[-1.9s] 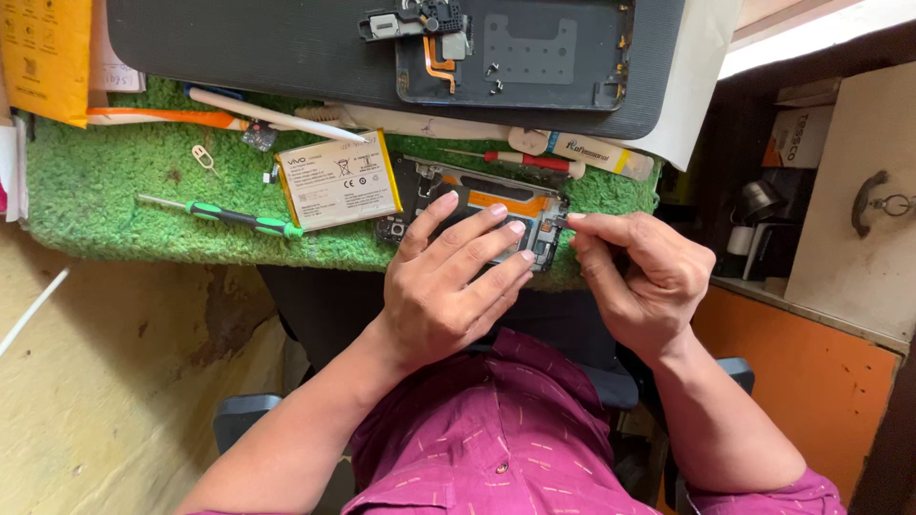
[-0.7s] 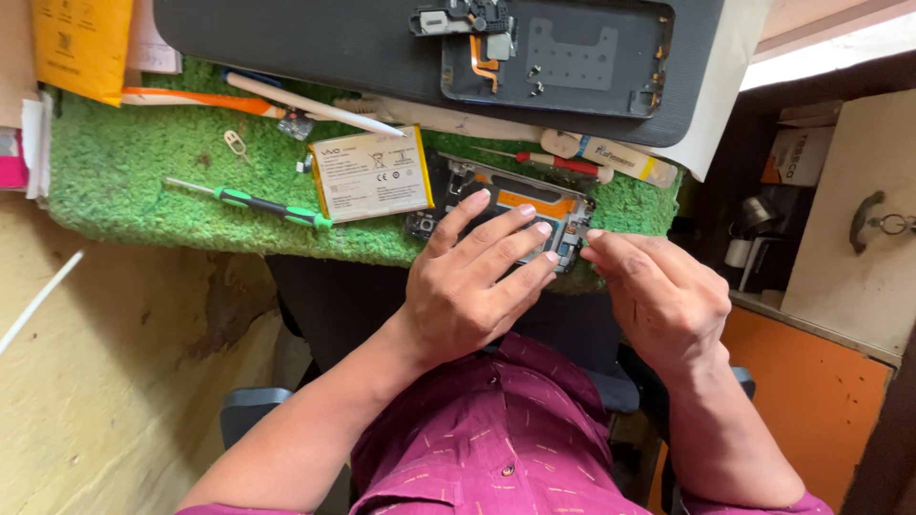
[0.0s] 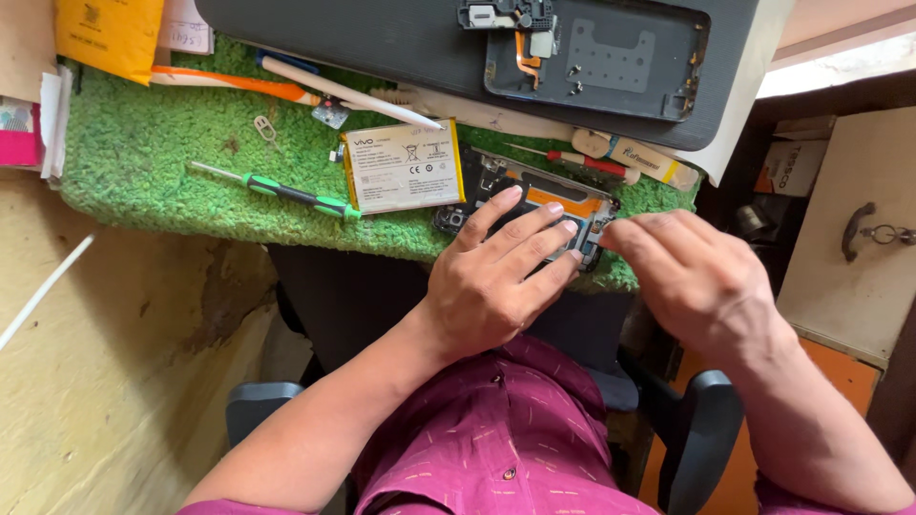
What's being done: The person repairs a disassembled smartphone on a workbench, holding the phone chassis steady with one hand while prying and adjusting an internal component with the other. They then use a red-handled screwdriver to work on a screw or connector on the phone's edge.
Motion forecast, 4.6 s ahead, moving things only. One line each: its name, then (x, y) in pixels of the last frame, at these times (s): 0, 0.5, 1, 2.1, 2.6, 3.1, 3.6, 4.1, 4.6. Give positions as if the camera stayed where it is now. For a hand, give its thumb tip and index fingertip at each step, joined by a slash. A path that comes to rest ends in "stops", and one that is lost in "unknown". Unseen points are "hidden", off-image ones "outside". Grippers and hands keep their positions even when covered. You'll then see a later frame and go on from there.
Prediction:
right hand: (629, 243)/(619, 229) (631, 237)/(622, 223) (636, 221)/(629, 222) (622, 223)/(623, 221) (610, 235)/(626, 230) (616, 239)/(622, 225) (624, 229)/(627, 223) (632, 226)/(634, 225) (631, 227)/(629, 227)

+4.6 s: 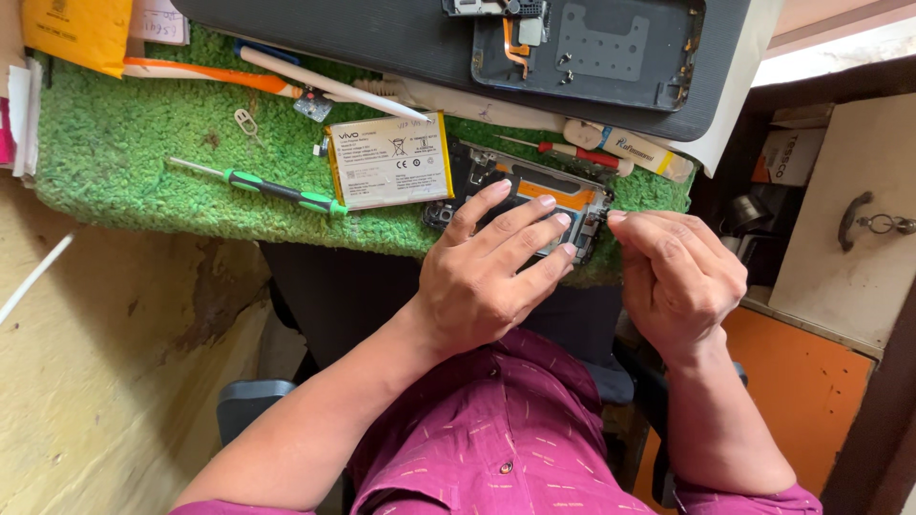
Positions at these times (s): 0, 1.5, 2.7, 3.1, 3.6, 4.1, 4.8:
flat metal pry tool with blue grip: (604, 216) hidden (604, 213) (622, 217) (638, 215) (581, 254) (584, 258)
right hand: (625, 219)/(624, 220) (606, 230)/(603, 202) (613, 211)/(616, 207) (621, 213)/(622, 203) (639, 216)/(642, 204) (601, 262)/(596, 253) (595, 261)/(601, 257)

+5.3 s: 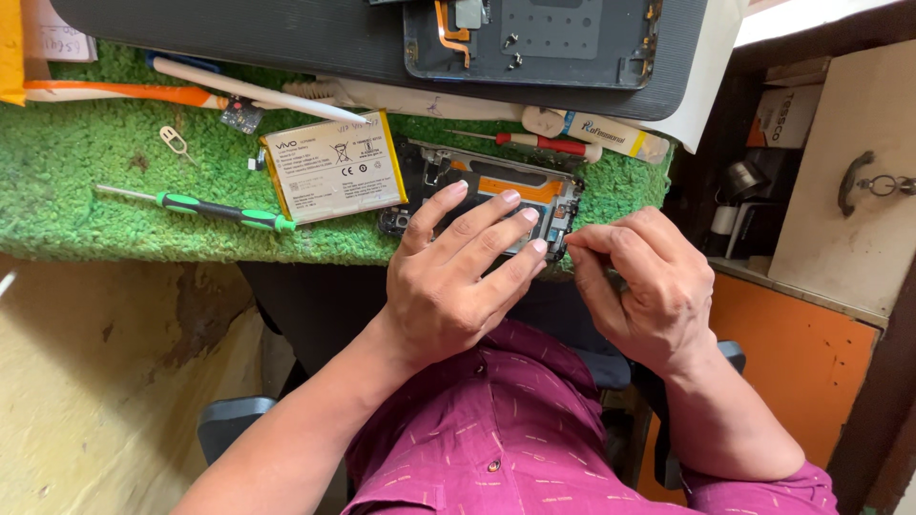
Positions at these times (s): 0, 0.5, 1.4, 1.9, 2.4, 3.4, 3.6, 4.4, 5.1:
left hand: (529, 263)/(536, 244) (533, 259)/(537, 245) (537, 254)/(539, 241) stops
right hand: (576, 246)/(579, 239) (568, 242)/(573, 239) (574, 244)/(572, 240) (611, 261)/(572, 231) (628, 244)/(575, 228) (624, 231)/(583, 225) (620, 226)/(581, 224) (602, 237)/(570, 238) (603, 226)/(578, 236)

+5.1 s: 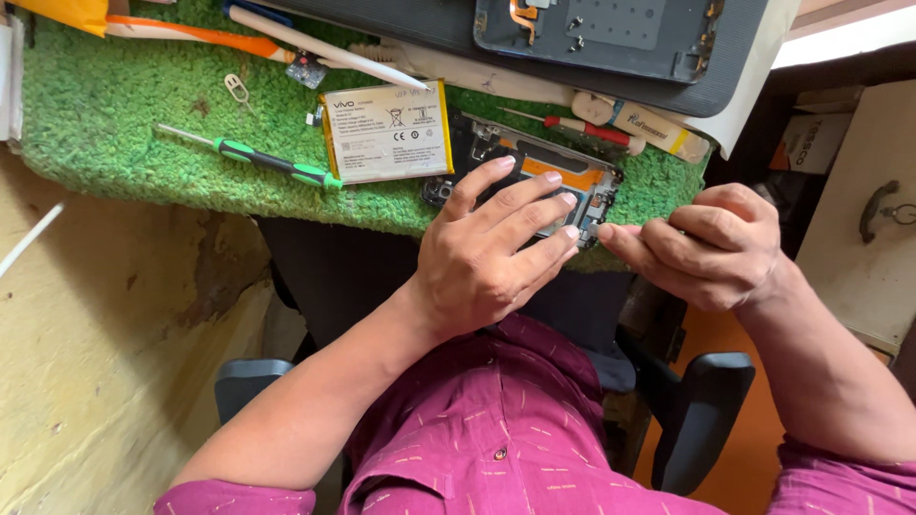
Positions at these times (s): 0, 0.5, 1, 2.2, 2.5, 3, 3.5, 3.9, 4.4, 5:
flat metal pry tool with blue grip: (595, 230) (594, 222) (592, 206) (616, 163) (603, 189) (592, 207) (592, 201) stops
left hand: (568, 247)/(569, 233) (566, 242)/(568, 229) (563, 228)/(565, 214) (550, 223)/(562, 201) (548, 228)/(557, 209) (550, 229)/(560, 208) (550, 226)/(561, 205) stops
right hand: (628, 227)/(604, 233) (617, 225)/(607, 223) (608, 209)/(604, 205) (622, 179)/(625, 159) (616, 202)/(619, 188) (602, 222)/(604, 211) (612, 211)/(609, 204) (612, 214)/(609, 202) (615, 211)/(609, 198) (607, 210)/(606, 201)

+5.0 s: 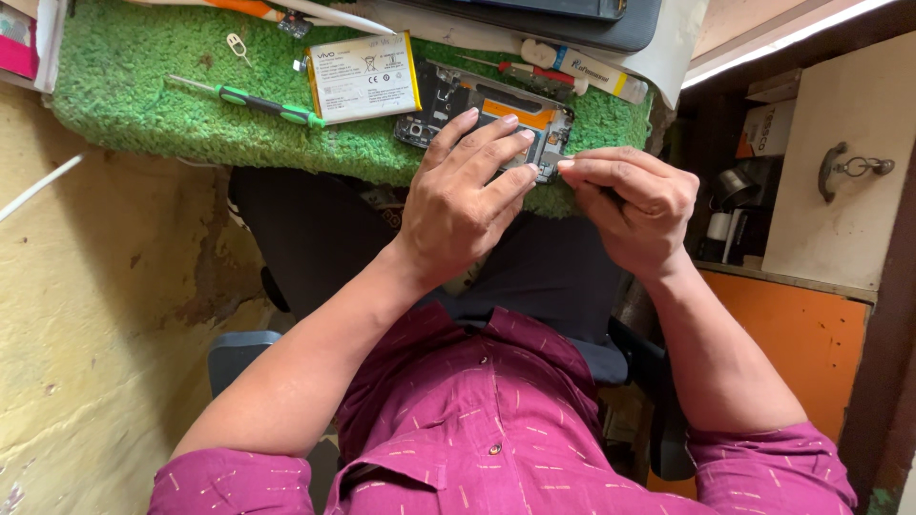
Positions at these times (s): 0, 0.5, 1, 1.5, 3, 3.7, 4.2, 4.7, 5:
flat metal pry tool with blue grip: (557, 162) (561, 165) (559, 166) (559, 167) (552, 179) (554, 177) (551, 177) (569, 177) (570, 173)
left hand: (520, 189)/(532, 168) (521, 190)/(532, 168) (521, 191)/(532, 170) (522, 194)/(532, 173) (521, 204)/(529, 183) stops
right hand: (575, 177)/(572, 164) (576, 176)/(574, 166) (577, 180)/(573, 168) (575, 183)/(572, 169) (563, 194)/(560, 180) (564, 191)/(565, 178) (563, 191)/(563, 175) (557, 186)/(558, 163) (550, 181)/(555, 163)

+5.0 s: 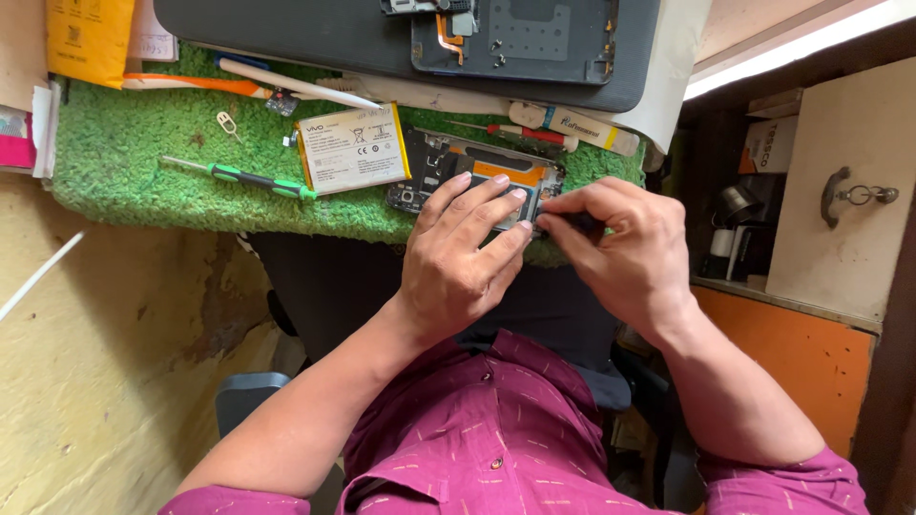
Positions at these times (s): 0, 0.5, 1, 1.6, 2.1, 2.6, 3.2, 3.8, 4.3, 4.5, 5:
left hand: (518, 244)/(524, 226) (517, 243)/(522, 224) (534, 269)/(534, 269) (377, 213)/(375, 201) (382, 203)/(380, 192) (386, 185)/(382, 174) (391, 185)/(386, 173) (405, 206)/(398, 195) (535, 328)/(519, 314) (545, 256)/(538, 223) (526, 229)/(527, 218)
right hand: (546, 220)/(550, 203) (537, 225)/(553, 215) (544, 216)/(557, 206) (536, 205)/(548, 199) (538, 202)/(550, 196) (539, 198)/(551, 192) (538, 197)/(550, 190) (541, 196)/(552, 189) (581, 186)/(583, 190) (582, 196)/(579, 192) (564, 222)/(569, 209)

